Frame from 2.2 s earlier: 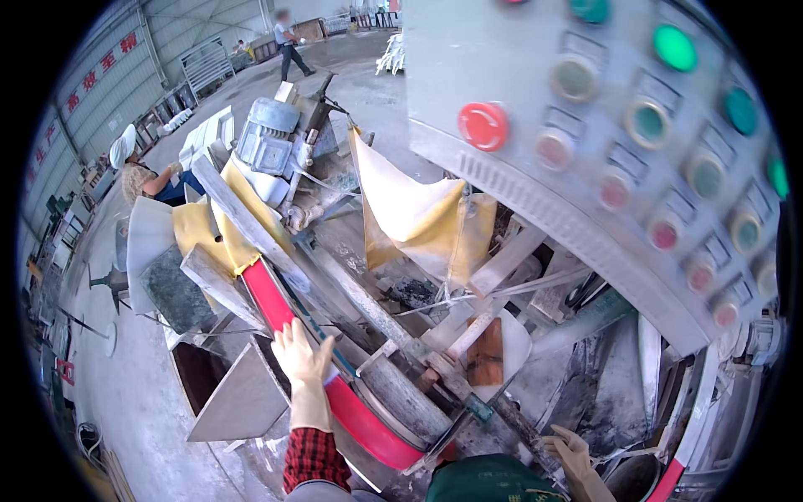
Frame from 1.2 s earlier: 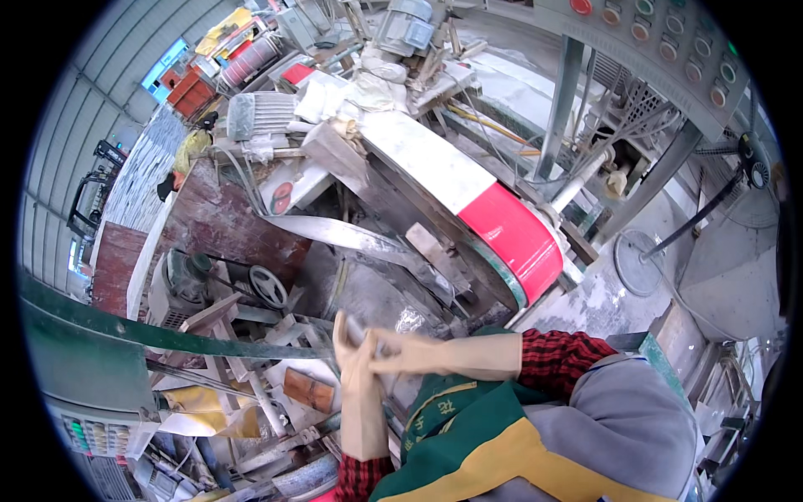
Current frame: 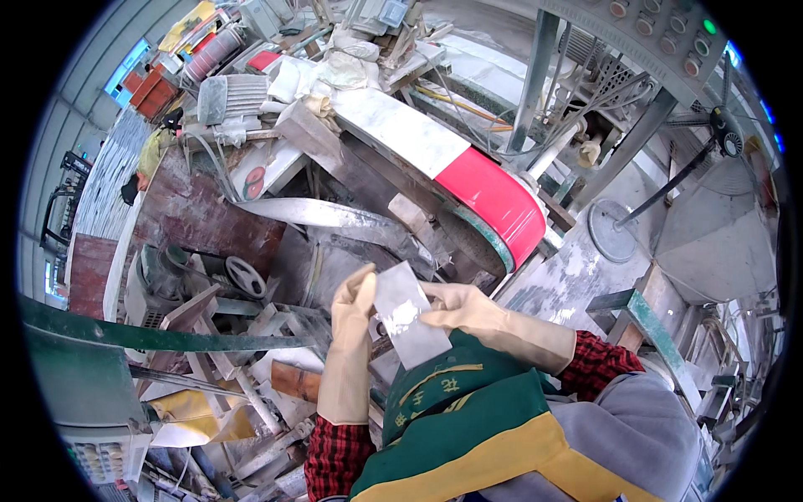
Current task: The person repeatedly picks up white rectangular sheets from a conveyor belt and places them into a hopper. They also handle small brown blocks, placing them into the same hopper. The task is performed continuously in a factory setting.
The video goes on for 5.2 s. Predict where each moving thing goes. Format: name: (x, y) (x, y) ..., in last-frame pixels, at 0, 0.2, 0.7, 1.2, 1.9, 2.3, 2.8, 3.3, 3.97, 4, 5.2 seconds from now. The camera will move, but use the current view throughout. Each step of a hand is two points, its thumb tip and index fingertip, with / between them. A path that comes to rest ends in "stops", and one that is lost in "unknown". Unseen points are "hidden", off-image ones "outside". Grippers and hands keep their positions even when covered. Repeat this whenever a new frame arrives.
white rectangular tile: (409, 314) (417, 288) (458, 168) (453, 163) (440, 164) stops
left hand: (374, 278)/(374, 270) (391, 277)/(381, 258) (337, 401)/(336, 400) (359, 404)/(359, 400) (358, 430)/(350, 427) (332, 469)/(306, 481) (352, 463)/(327, 476) (406, 431)/(395, 432) (113, 497)/(107, 489) unknown
right hand: (426, 316)/(410, 288) (432, 289)/(423, 265) (460, 180)/(473, 165) (462, 176)/(474, 164) (502, 187)/(503, 173) (566, 265)/(563, 264) (506, 266)/(506, 262) (506, 277)/(511, 276) (495, 281)/(497, 273) (492, 277)/(495, 272) (490, 271)/(491, 272)

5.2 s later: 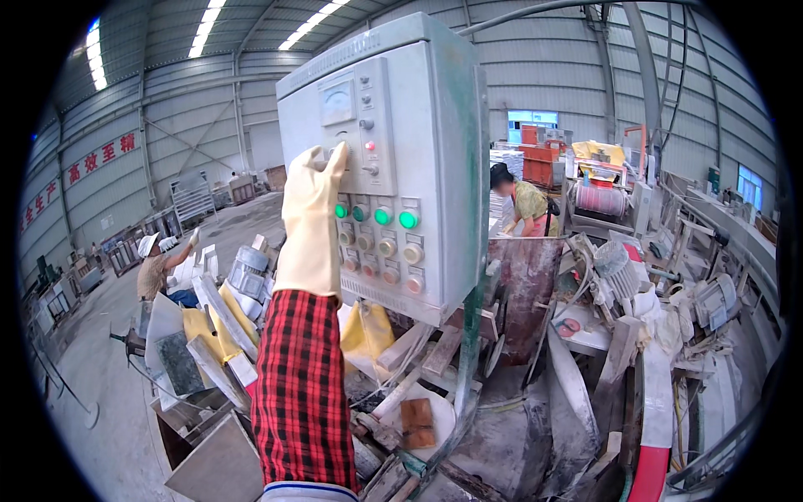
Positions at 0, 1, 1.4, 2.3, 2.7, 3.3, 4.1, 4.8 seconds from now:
left hand: (340, 150)/(317, 152) outside outside outside outside outside outside outside

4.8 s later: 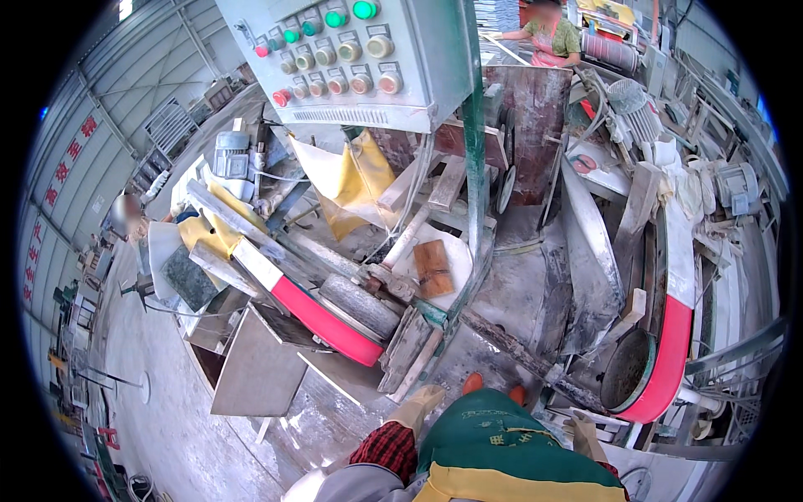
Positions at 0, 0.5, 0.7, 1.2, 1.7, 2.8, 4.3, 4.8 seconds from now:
left hand: (445, 393)/(442, 396) (438, 396)/(436, 395) (436, 397)/(435, 396) (433, 396)/(429, 397) (432, 393)/(431, 400) (426, 399)/(424, 400) stops

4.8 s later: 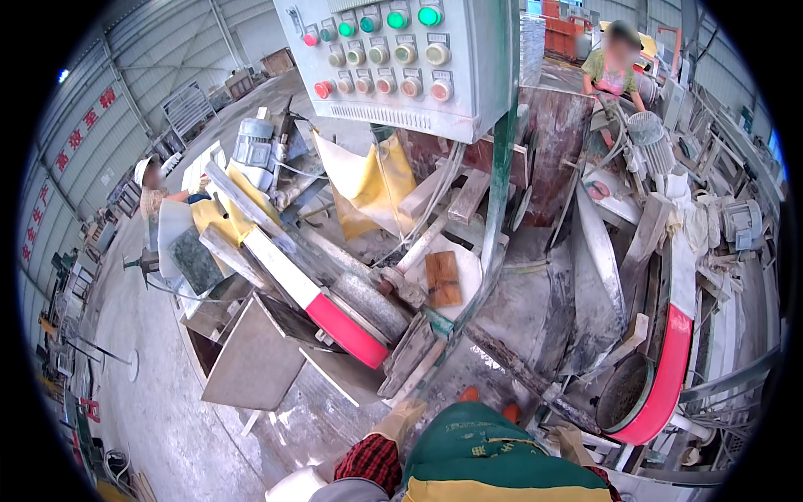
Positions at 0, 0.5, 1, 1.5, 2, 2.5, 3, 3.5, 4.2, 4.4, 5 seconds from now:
white rectangular tile: (304, 291) (304, 291) (304, 291) (304, 291) (304, 291) (304, 291) (304, 291) (304, 291) (304, 291) (333, 310) (487, 324)
left hand: (426, 406)/(423, 407) (426, 407)/(424, 409) (416, 406)/(414, 409) (429, 402)/(427, 409) (432, 399)/(431, 401) (440, 402)/(432, 399) (435, 406)/(430, 404) (429, 407)/(425, 406) (342, 302)/(298, 299) (345, 312)/(306, 304) (473, 359)/(453, 324)
right hand: (557, 428)/(560, 420) (556, 427)/(557, 422) (541, 427)/(547, 419) (548, 433)/(550, 430) (550, 438)/(552, 432) (555, 442)/(557, 435) (557, 438)/(559, 432) (555, 431)/(554, 426) (559, 432)/(562, 424) (566, 432)/(569, 425) (523, 370)/(519, 360)

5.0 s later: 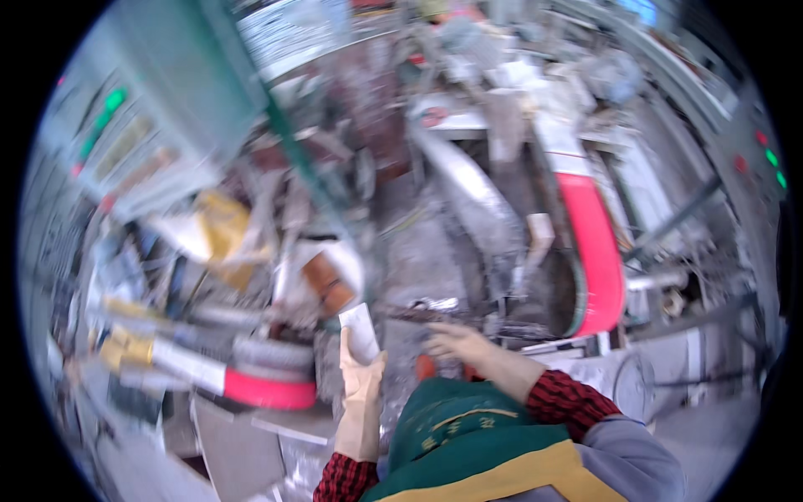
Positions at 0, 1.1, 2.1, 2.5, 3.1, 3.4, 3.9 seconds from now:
white rectangular tile: (359, 333) (578, 187) (575, 171) stops
white rectangular tile: (211, 378) (211, 378) (211, 378) (211, 378) (299, 314) (359, 272) (576, 185)
left hand: (384, 354)/(347, 332) (378, 357)/(371, 352) (377, 356)/(371, 358) (269, 413)/(265, 421) (264, 352)/(232, 359) (362, 313)/(338, 285) (468, 289)/(466, 256)
right hand: (438, 338)/(431, 328) (565, 197)/(583, 193) (577, 186)/(572, 182) (581, 195)/(580, 190) (439, 264)/(435, 256) (411, 286)/(407, 276) (562, 205)/(587, 199)

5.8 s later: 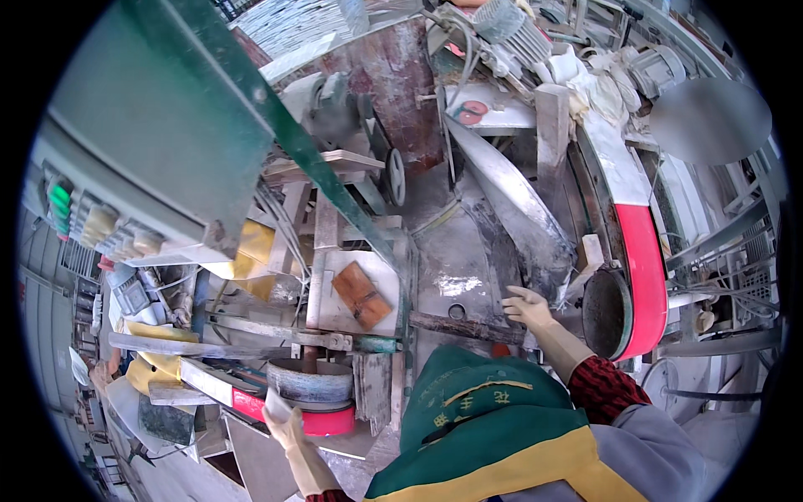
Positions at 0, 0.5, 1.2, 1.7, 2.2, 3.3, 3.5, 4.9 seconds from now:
white rectangular tile: (279, 405) (501, 278) (544, 276) (555, 287) (635, 215) (639, 204) (629, 196) (629, 196)
white rectangular tile: (221, 392) (221, 392) (221, 392) (221, 392) (221, 392) (221, 392) (221, 392) (285, 417)
left hand: (299, 407)/(267, 401) (495, 304)/(467, 269) (538, 280)/(542, 272) (534, 244)/(518, 226) (501, 308)/(488, 277) (348, 357)/(351, 350) (288, 388)/(287, 384) (306, 412)/(274, 413)
right hand: (509, 299)/(507, 288) (506, 294)/(495, 262) (558, 292)/(551, 266) (579, 298)/(558, 274) (623, 224)/(629, 217) (651, 229)/(649, 219) (640, 208)/(636, 207) (477, 305)/(473, 295)

